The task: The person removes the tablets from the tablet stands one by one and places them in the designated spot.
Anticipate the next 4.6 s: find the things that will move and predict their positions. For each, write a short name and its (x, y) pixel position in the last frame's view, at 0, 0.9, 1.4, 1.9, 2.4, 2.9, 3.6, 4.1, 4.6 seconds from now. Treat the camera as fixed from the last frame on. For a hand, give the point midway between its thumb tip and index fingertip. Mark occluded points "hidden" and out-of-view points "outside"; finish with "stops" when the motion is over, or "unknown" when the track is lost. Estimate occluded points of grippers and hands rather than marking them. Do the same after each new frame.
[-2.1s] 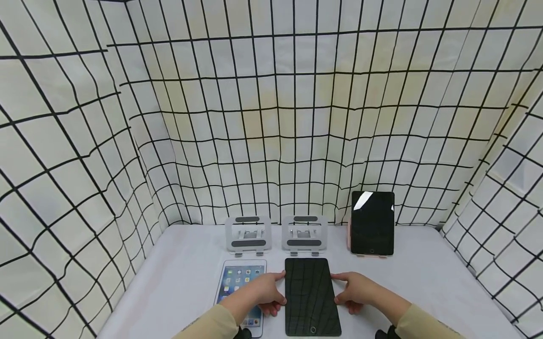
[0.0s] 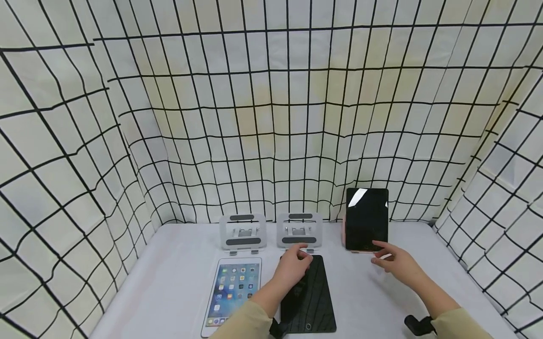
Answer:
left hand: (300, 249) (318, 238) (333, 231) (338, 221) (338, 218) (337, 218) (337, 217) stops
right hand: (360, 251) (375, 239) (377, 229) (377, 222) (375, 216) (373, 217) (374, 217) (377, 220) (380, 220)

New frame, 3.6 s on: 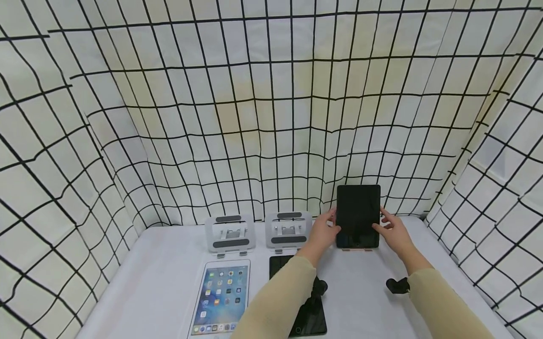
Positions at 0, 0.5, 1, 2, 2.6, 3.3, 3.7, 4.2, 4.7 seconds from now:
black tablet: (358, 217) (359, 217) (360, 217) (362, 217) (359, 222) (360, 236) (361, 243) (366, 254) (370, 268)
left hand: (327, 215) (326, 215) (325, 212) (326, 210) (324, 215) (323, 228) (325, 234) (328, 244) (332, 260)
right hand: (365, 214) (368, 216) (371, 216) (372, 214) (371, 219) (372, 230) (373, 238) (377, 248) (381, 260)

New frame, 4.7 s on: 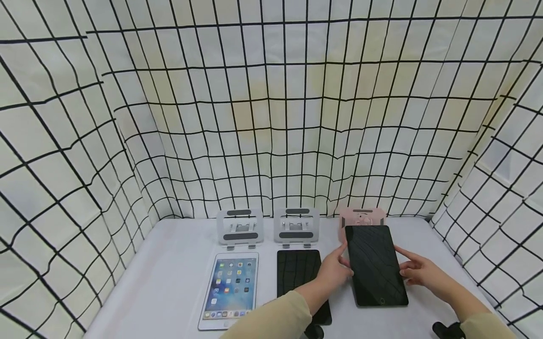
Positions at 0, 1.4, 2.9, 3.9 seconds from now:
black tablet: (375, 265) (387, 288) stops
left hand: (338, 255) (349, 279) stops
right hand: (386, 257) (394, 278) stops

